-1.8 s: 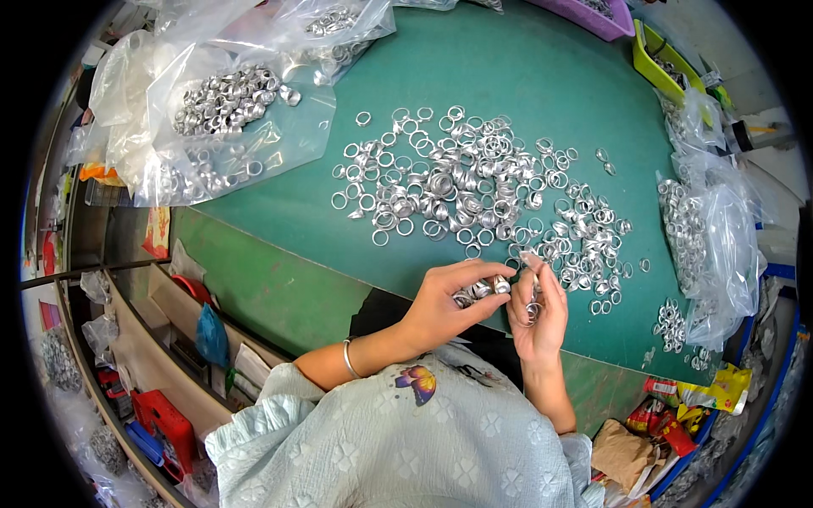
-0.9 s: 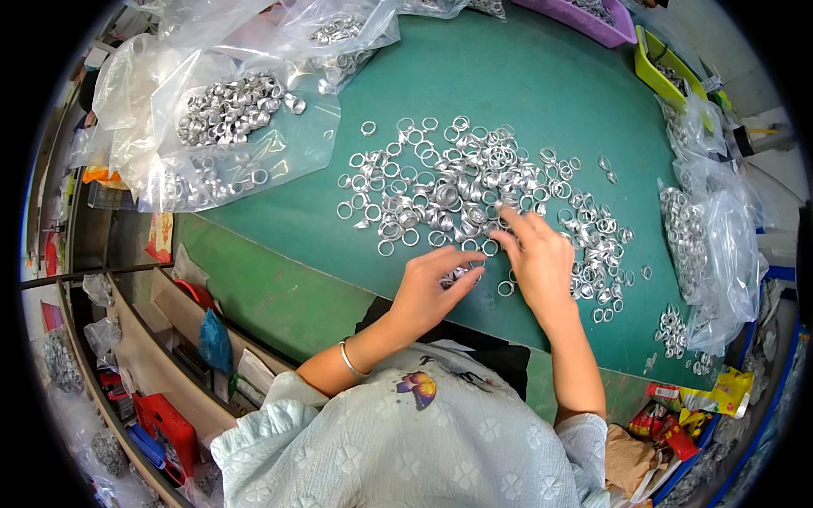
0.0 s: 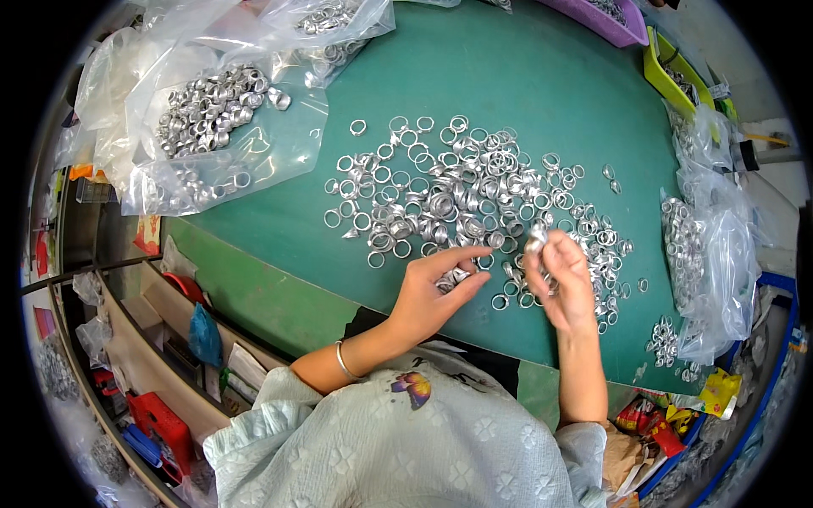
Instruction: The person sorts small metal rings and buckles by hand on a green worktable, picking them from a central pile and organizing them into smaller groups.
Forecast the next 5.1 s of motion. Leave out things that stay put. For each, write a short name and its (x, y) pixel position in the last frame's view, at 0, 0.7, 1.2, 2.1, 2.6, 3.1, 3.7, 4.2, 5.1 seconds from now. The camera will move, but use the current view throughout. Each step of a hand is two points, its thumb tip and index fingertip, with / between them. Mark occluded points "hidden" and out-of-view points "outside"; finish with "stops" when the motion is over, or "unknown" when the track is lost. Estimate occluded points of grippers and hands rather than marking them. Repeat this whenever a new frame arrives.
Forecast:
handful of silver rings: (451, 278) (480, 300) (466, 295) (472, 283) (472, 288) (446, 293) (425, 263) (435, 283) (325, 51)
handful of silver rings: (549, 279) (547, 292) (543, 287) (536, 279) (525, 300) (521, 286) (530, 259) (505, 301) (525, 281)
left hand: (483, 283)/(488, 253) (506, 304)/(518, 275) (495, 296)/(505, 274) (500, 289)/(502, 262) (498, 298)/(498, 286) (464, 297)/(473, 301) (453, 259)/(462, 258) (432, 236)/(461, 251) (314, 23)/(330, 22)
right hand: (546, 245)/(532, 249) (557, 266)/(548, 244) (522, 202)/(524, 193) (511, 268)/(511, 255) (500, 290)/(500, 272) (493, 270)/(491, 255) (504, 239)/(507, 245) (503, 265)/(491, 269) (537, 251)/(522, 263)

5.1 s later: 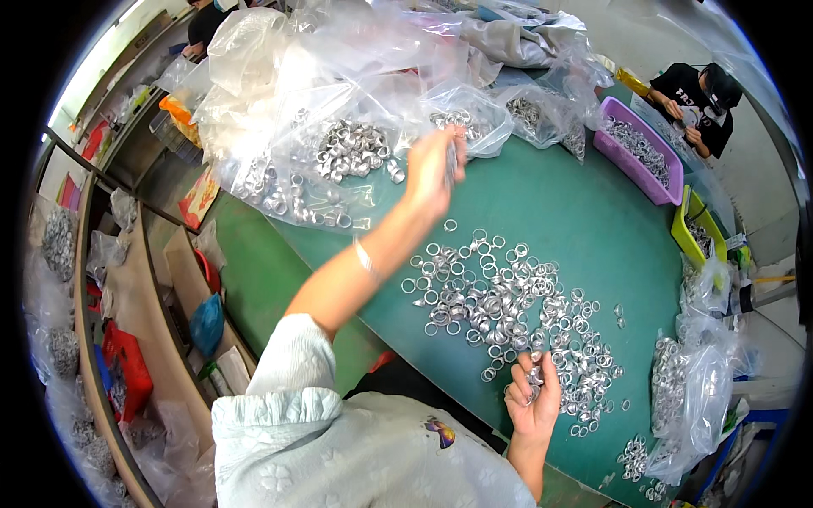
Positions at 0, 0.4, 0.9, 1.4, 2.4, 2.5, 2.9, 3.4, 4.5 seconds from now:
handful of silver rings: (535, 375) (546, 379) (708, 329) (674, 313) hidden hidden hidden hidden hidden
silver ring: hidden hidden hidden hidden hidden hidden hidden (534, 322) (518, 356)
left hand: (452, 134)/(462, 137) (469, 95)/(470, 102) (471, 285)/(480, 282) (458, 288)/(467, 288) (486, 310)/(503, 290) (497, 317)/(515, 297) (472, 337)/(488, 332) (494, 311)/(513, 302) (519, 349)/(525, 351)
right hand: (549, 355)/(537, 360) (565, 357)/(553, 357) (712, 321)/(710, 309) (700, 299)/(689, 286) (638, 295)/(640, 279) (559, 331)/(569, 300) (543, 352)/(551, 343) (540, 321)/(533, 322) (524, 360)/(519, 357)

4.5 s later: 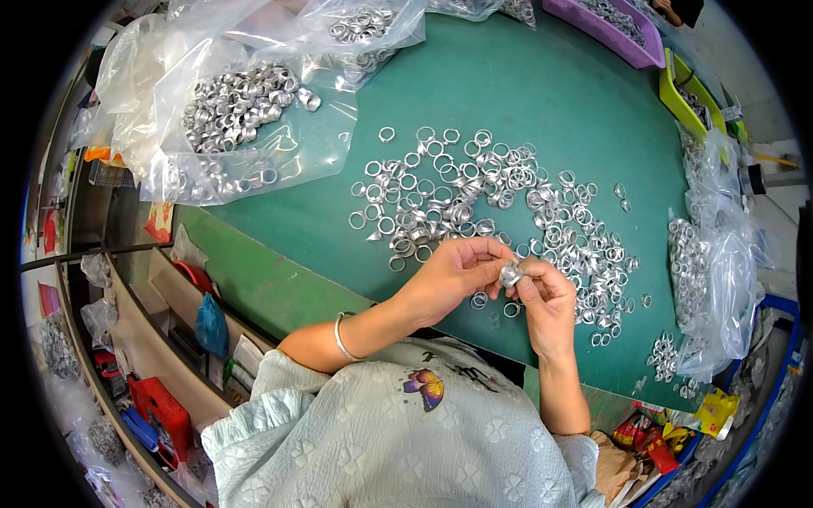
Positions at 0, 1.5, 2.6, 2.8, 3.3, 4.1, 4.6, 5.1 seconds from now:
silver ring: hidden hidden (518, 266) (509, 280) (501, 286) hidden hidden hidden
left hand: (508, 268)/(516, 266) (472, 285)/(489, 286) (480, 289)/(493, 271) (493, 292)/(502, 263) (495, 300)/(508, 279) (516, 308)/(537, 298) (572, 425)/(584, 434) (567, 428)/(579, 437)
right hand: (518, 279)/(511, 275) (490, 239)/(503, 224) (516, 264)/(514, 254) (507, 280)/(508, 269) (509, 290)/(508, 273) (515, 287)/(509, 281) (445, 334)/(447, 343) (457, 323)/(458, 330)

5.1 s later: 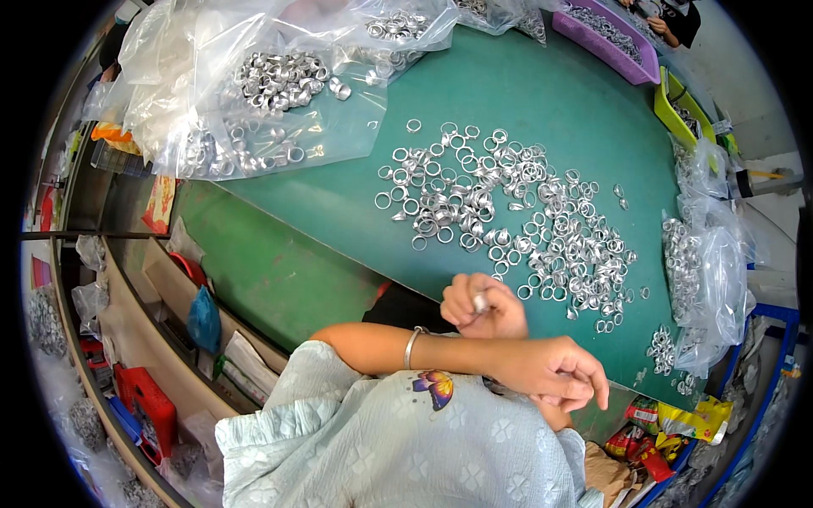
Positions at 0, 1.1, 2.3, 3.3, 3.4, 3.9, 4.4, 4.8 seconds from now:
silver ring: hidden (505, 231) (511, 282) (518, 315) (524, 309) hidden hidden hidden
left hand: (589, 392)/(599, 403) (497, 313)/(515, 312) (506, 288)/(528, 261) (516, 327)/(529, 292) (511, 318)/(520, 283) (497, 210)/(506, 186) (475, 217)/(498, 208) (489, 193)/(500, 178)
right hand: (478, 298)/(480, 304) (507, 247)/(515, 231) (524, 277)/(512, 278) (530, 291)/(515, 291) (539, 282)/(522, 288) (529, 195)/(540, 190) (561, 195)/(551, 195) (527, 206)/(532, 190)

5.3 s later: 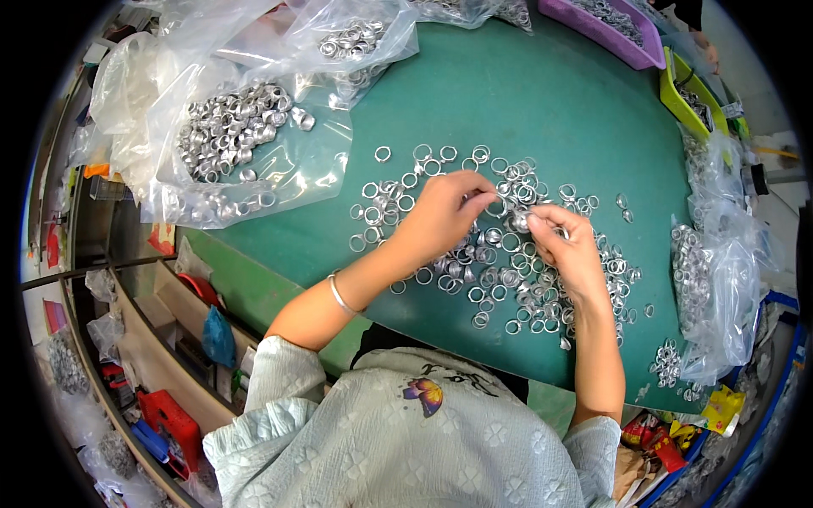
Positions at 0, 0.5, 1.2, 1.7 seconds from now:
silver ring: (521, 221) (530, 267) (542, 283) (547, 282)
left hand: (491, 203)/(495, 198) (507, 258)/(519, 257) (517, 258)/(529, 259) (509, 264)/(525, 249)
right hand: (528, 220)/(524, 219) (543, 264)/(526, 262) (550, 281)/(554, 270) (547, 285)/(549, 276)

